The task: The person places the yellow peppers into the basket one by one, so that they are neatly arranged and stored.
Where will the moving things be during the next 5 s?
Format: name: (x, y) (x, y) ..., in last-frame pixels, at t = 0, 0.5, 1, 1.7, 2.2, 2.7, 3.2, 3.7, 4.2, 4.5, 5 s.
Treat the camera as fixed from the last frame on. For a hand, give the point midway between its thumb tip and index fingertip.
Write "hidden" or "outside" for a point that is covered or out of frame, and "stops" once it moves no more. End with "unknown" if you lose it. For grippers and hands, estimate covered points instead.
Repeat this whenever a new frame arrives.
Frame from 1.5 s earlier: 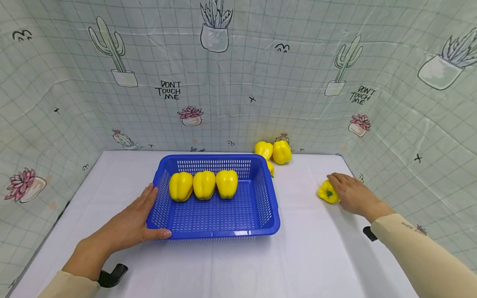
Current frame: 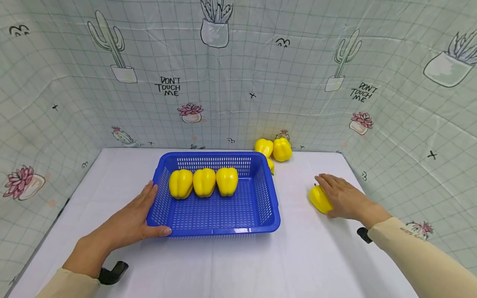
yellow bell pepper: (320, 199) (319, 198) (306, 176) (252, 167) (247, 177) stops
right hand: (321, 196) (320, 196) (306, 177) (254, 167) (248, 176) (246, 178) (247, 180) (246, 179) (246, 179) (246, 179) (247, 174)

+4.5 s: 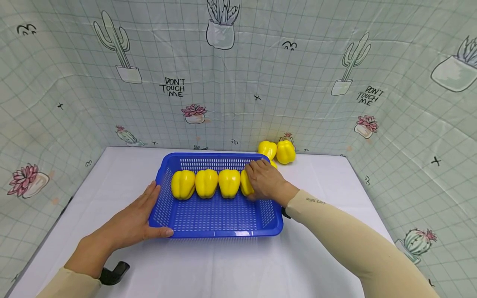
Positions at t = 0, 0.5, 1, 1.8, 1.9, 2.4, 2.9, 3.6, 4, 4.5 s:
yellow bell pepper: (274, 164) (274, 164) (274, 164) (274, 169) (274, 170) (294, 183) (291, 181) (292, 184) (293, 183) (295, 173)
right hand: (249, 182) (250, 176) (279, 150) (269, 167) (271, 168) (297, 177) (291, 179) (296, 183) (296, 184) (297, 174)

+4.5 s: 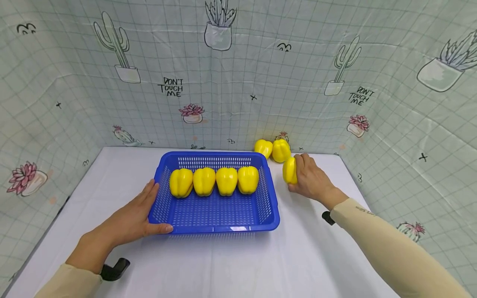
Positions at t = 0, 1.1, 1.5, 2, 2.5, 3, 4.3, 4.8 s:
yellow bell pepper: (291, 171) (208, 171) (184, 193) (176, 205) (173, 209) (174, 211) stops
right hand: (292, 172) (211, 173) (189, 194) (182, 206) (178, 209) (179, 209) (227, 158) (268, 141)

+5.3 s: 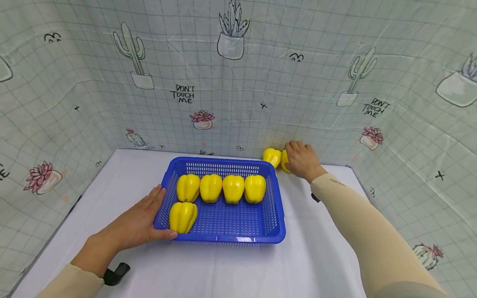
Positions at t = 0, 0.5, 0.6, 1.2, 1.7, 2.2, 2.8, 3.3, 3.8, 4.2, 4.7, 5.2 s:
yellow bell pepper: (287, 161) (286, 163) (287, 163) (290, 174) (291, 176) (291, 176) (293, 167) (279, 161) (231, 187) (217, 207) (209, 216) (207, 216)
right hand: (288, 155) (287, 163) (288, 165) (292, 176) (292, 174) (294, 173) (295, 167) (280, 161) (233, 188) (220, 209) (212, 217) (210, 215)

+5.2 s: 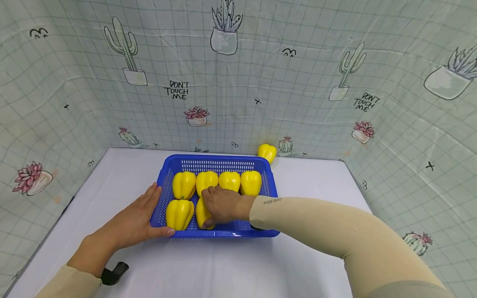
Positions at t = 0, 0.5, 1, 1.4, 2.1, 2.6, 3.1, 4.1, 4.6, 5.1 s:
yellow bell pepper: (267, 152) (267, 152) (267, 152) (267, 152) (267, 152) (287, 168) (293, 166) (245, 197) (238, 208) (234, 210)
right hand: (206, 211) (214, 186) (262, 147) (277, 150) (268, 154) (289, 169) (294, 168) (245, 199) (238, 209) (233, 210)

